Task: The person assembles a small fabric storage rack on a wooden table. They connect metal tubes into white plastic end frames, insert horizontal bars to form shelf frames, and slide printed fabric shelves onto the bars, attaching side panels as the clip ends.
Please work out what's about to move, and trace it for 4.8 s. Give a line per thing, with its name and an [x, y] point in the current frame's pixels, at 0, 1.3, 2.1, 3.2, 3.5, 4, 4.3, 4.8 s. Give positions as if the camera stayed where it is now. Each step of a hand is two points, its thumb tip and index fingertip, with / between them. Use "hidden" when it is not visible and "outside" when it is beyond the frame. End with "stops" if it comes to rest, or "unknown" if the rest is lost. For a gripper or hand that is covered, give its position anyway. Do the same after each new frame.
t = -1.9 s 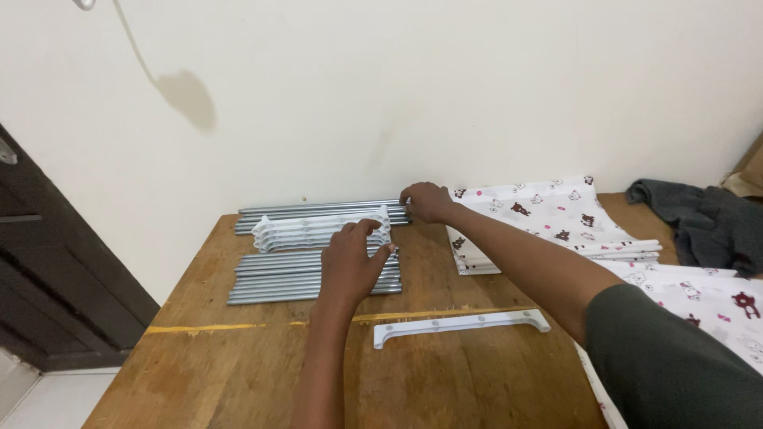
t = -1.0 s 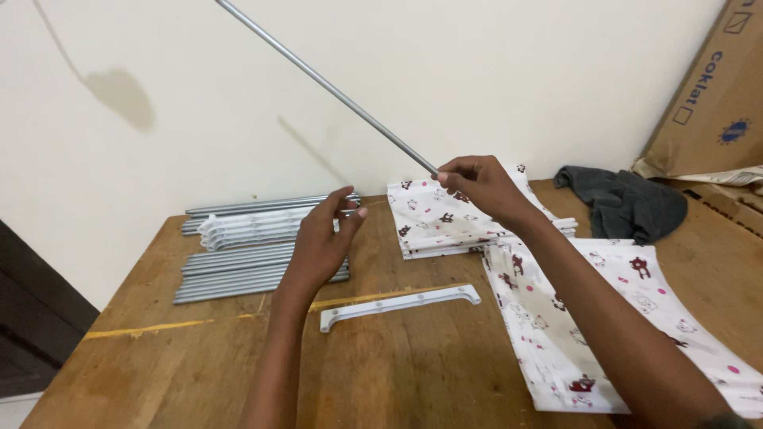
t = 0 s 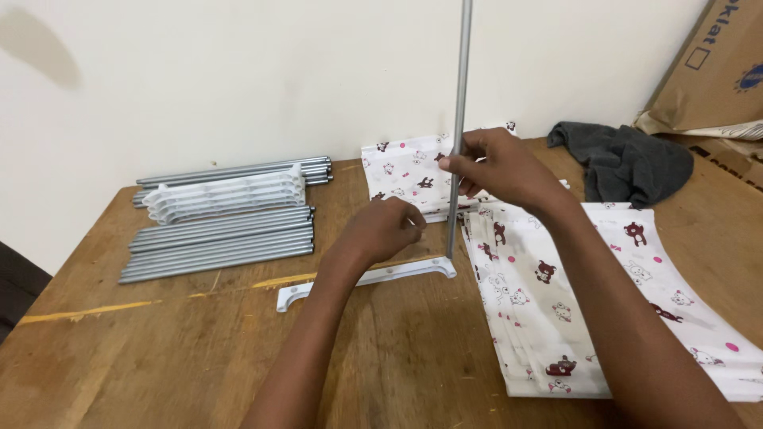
white plastic end frame: [367, 278] [352, 271] [355, 269] [390, 243] [388, 242] [386, 243] [373, 246] [383, 244]
long metal tube: [460, 119] [449, 122] [432, 116] [466, 91] [464, 85] [476, 77] [482, 62] [481, 69]
long metal tube: hidden hidden hidden hidden hidden [230, 169] [232, 169] [238, 153]
left hand: [419, 233]/[419, 228] [405, 252]/[406, 243] [425, 221]/[418, 219] [370, 247]/[372, 240] [371, 247]/[373, 239] [371, 249]/[365, 242] stops
right hand: [443, 164]/[453, 173] [424, 172]/[431, 165] [417, 170]/[422, 167] [445, 164]/[455, 157] [424, 171]/[431, 183] [320, 157]/[314, 152] [318, 162]/[317, 161] [328, 147]/[329, 147]

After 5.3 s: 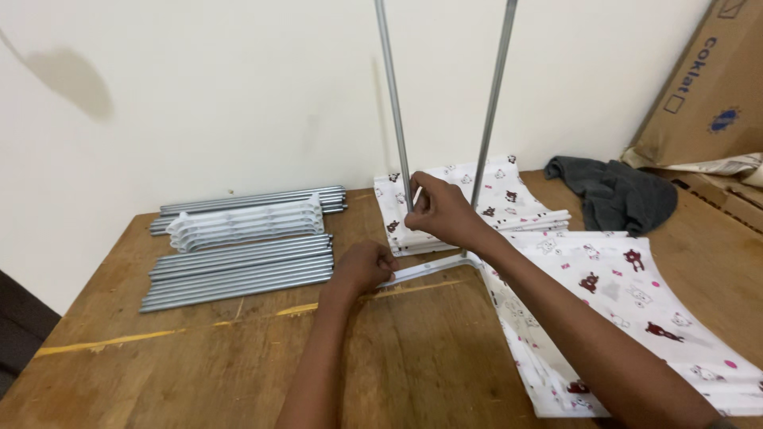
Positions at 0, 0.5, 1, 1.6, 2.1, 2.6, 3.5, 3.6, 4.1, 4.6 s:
white plastic end frame: [408, 273] [407, 275] [406, 273] [404, 276] [409, 277] [409, 276] [409, 276] [409, 276] [405, 275] [389, 277]
long metal tube: [490, 119] [479, 135] [483, 141] [490, 139] [490, 139] [490, 139] [490, 139] [490, 139] [483, 119] [455, 117]
long metal tube: [393, 95] [457, 139] [454, 144] [446, 142] [439, 144] [427, 142] [439, 135] [442, 134] [433, 129] [442, 127]
left hand: [389, 277]/[390, 269] [386, 271]/[396, 270] [385, 271]/[396, 267] [417, 231]/[419, 224] [400, 266]/[408, 255] [424, 225]/[424, 215] [423, 230]/[423, 216] [410, 256]/[416, 244] [353, 290]/[357, 280] [357, 291]/[356, 280]
right hand: [410, 220]/[416, 202] [424, 241]/[430, 236] [425, 240]/[430, 237] [424, 244]/[431, 240] [420, 248]/[428, 242] [427, 232]/[428, 203] [428, 195]/[431, 193] [430, 197]/[433, 197] [430, 190]/[447, 195] [337, 185]/[335, 184]

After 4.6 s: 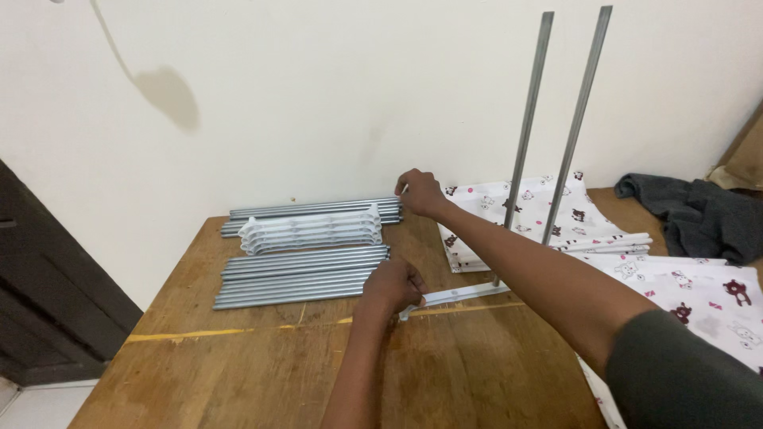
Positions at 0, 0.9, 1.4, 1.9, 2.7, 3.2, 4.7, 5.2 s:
white plastic end frame: [459, 294] [454, 293] [472, 291] [467, 293] [469, 295] [473, 296] [481, 297] [510, 268]
long metal tube: [573, 137] [569, 129] [585, 146] [589, 159] [596, 152] [597, 156] [601, 154] [679, 120]
long metal tube: [525, 143] [531, 135] [514, 151] [506, 151] [514, 148] [516, 149] [512, 153] [587, 115]
long metal tube: [316, 205] [324, 192] [431, 131] [544, 197] [452, 155] [464, 158] [458, 158] [519, 116]
left hand: [422, 305]/[421, 294] [419, 304]/[420, 293] [415, 301]/[417, 291] [419, 285]/[432, 249] [416, 296]/[425, 292] [417, 302]/[427, 292] [458, 245]/[451, 238] [477, 225]/[471, 209]
right hand: [402, 196]/[400, 195] [401, 169]/[405, 176] [497, 104]/[499, 95] [599, 104]/[605, 90] [429, 249]/[433, 227] [454, 261]/[456, 253] [535, 230]/[554, 242] [602, 182]/[596, 184]

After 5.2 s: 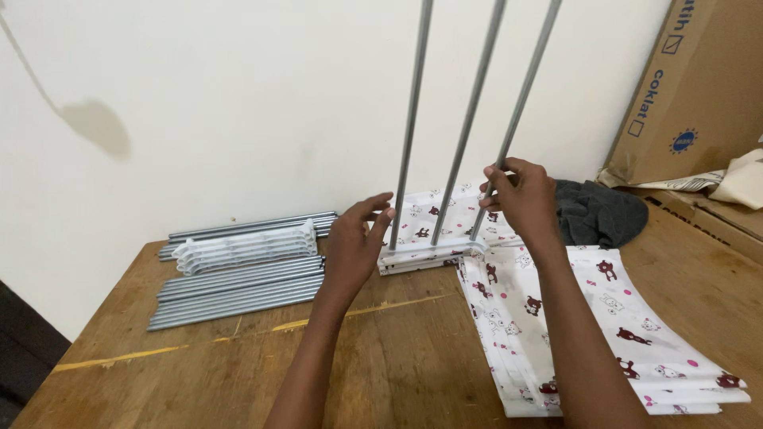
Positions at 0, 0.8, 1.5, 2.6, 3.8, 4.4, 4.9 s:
long metal tube: [519, 113] [467, 121] [456, 116] [452, 117] [445, 117] [433, 120] [435, 119]
long metal tube: [470, 113] [442, 124] [430, 127] [428, 127] [420, 132] [412, 132] [414, 131]
long metal tube: [410, 117] [412, 132] [394, 140] [394, 140] [388, 137] [383, 143] [384, 141]
long metal tube: hidden [251, 212] [251, 212] [265, 197] [378, 143] [360, 146] [363, 146]
left hand: [390, 215]/[386, 201] [378, 257]/[369, 258] [377, 266]/[368, 265] [380, 268]/[370, 266] [380, 283]/[365, 282] [370, 288]/[357, 278] [372, 288]/[357, 274]
right hand: [491, 170]/[489, 172] [452, 166]/[455, 169] [341, 183]/[335, 176] [356, 181]/[350, 180] [372, 249]/[377, 245] [365, 255]/[368, 250] [366, 256]/[371, 252]

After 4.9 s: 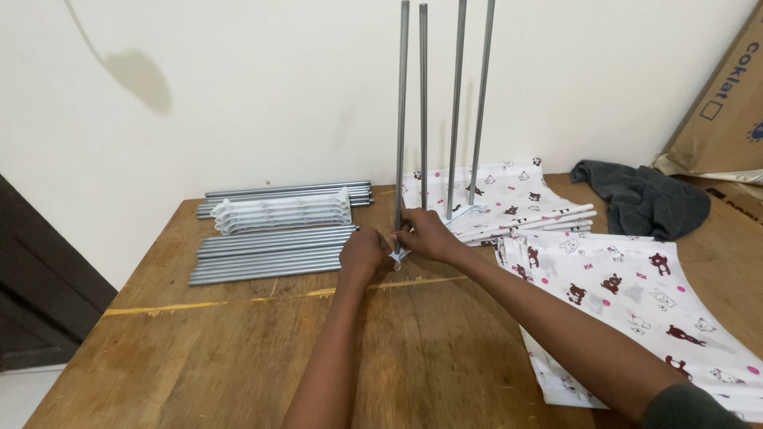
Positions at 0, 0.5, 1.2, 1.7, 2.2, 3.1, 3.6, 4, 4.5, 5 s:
white plastic end frame: [436, 229] [432, 233] [432, 233] [391, 240] [381, 250] [306, 261] [275, 296] [278, 289] [337, 271] [342, 289]
long metal tube: [482, 98] [485, 100] [485, 100] [529, 145] [450, 201] [406, 189] [370, 219] [376, 210] [444, 205] [455, 229]
long metal tube: [457, 110] [458, 110] [458, 110] [526, 141] [454, 217] [414, 224] [383, 253] [392, 243] [437, 239] [450, 260]
long metal tube: [423, 119] [424, 119] [424, 119] [522, 147] [466, 227] [428, 257] [400, 291] [409, 279] [470, 272] [456, 297]
long metal tube: [401, 123] [387, 129] [397, 131] [534, 142] [511, 230] [446, 308] [419, 348] [430, 337] [501, 330] [493, 348]
white bear-print fabric shelf: [486, 194] [486, 194] [486, 194] [486, 194] [486, 194] [486, 194] [486, 194] [494, 205] [690, 216] [708, 257]
left hand: [398, 268]/[383, 253] [391, 197]/[387, 191] [396, 200]/[394, 193] [391, 213]/[390, 236] [385, 245]/[379, 248] [308, 276]/[303, 262] [278, 318]/[275, 303] [282, 313]/[280, 292] [342, 294]/[340, 278] [357, 283]/[344, 274]
right hand: [395, 236]/[399, 233] [396, 245]/[401, 241] [393, 165]/[399, 157] [495, 167]/[492, 160] [557, 194]/[537, 209] [548, 246]/[550, 250] [499, 218]/[485, 216] [501, 207]/[501, 211] [656, 220]/[652, 216] [692, 285]/[686, 276]

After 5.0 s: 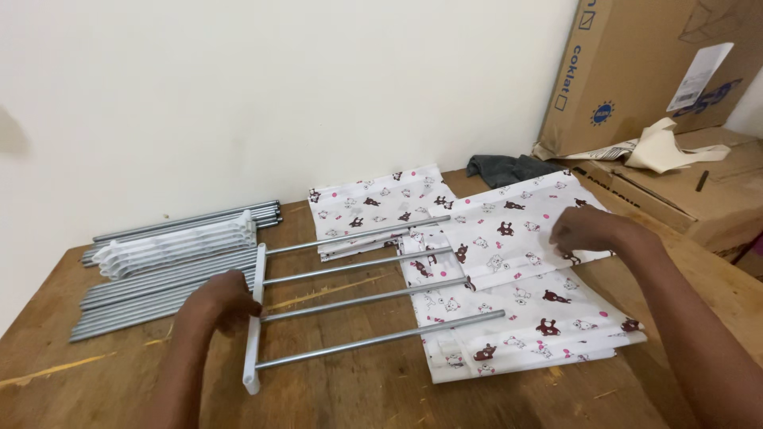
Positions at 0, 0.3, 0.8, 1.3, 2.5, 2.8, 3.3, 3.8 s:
long metal tube: [381, 340] [396, 317] stops
white bear-print fabric shelf: [525, 226] [530, 218] [529, 196] [533, 194] [537, 200] [536, 201] [544, 204] [552, 233]
left hand: [265, 303]/[252, 297] [399, 213]/[387, 203] [420, 222]/[425, 225] [425, 212]/[431, 211] [431, 214]/[434, 212] [430, 214]/[434, 212] [442, 221]/[436, 210] [477, 318]/[468, 301]
right hand: [559, 250]/[556, 243] [460, 209]/[457, 200] [442, 211]/[437, 205] [470, 203]/[471, 199] [465, 204]/[463, 202] [463, 205]/[461, 204] [480, 224]/[472, 212] [519, 309]/[505, 294]

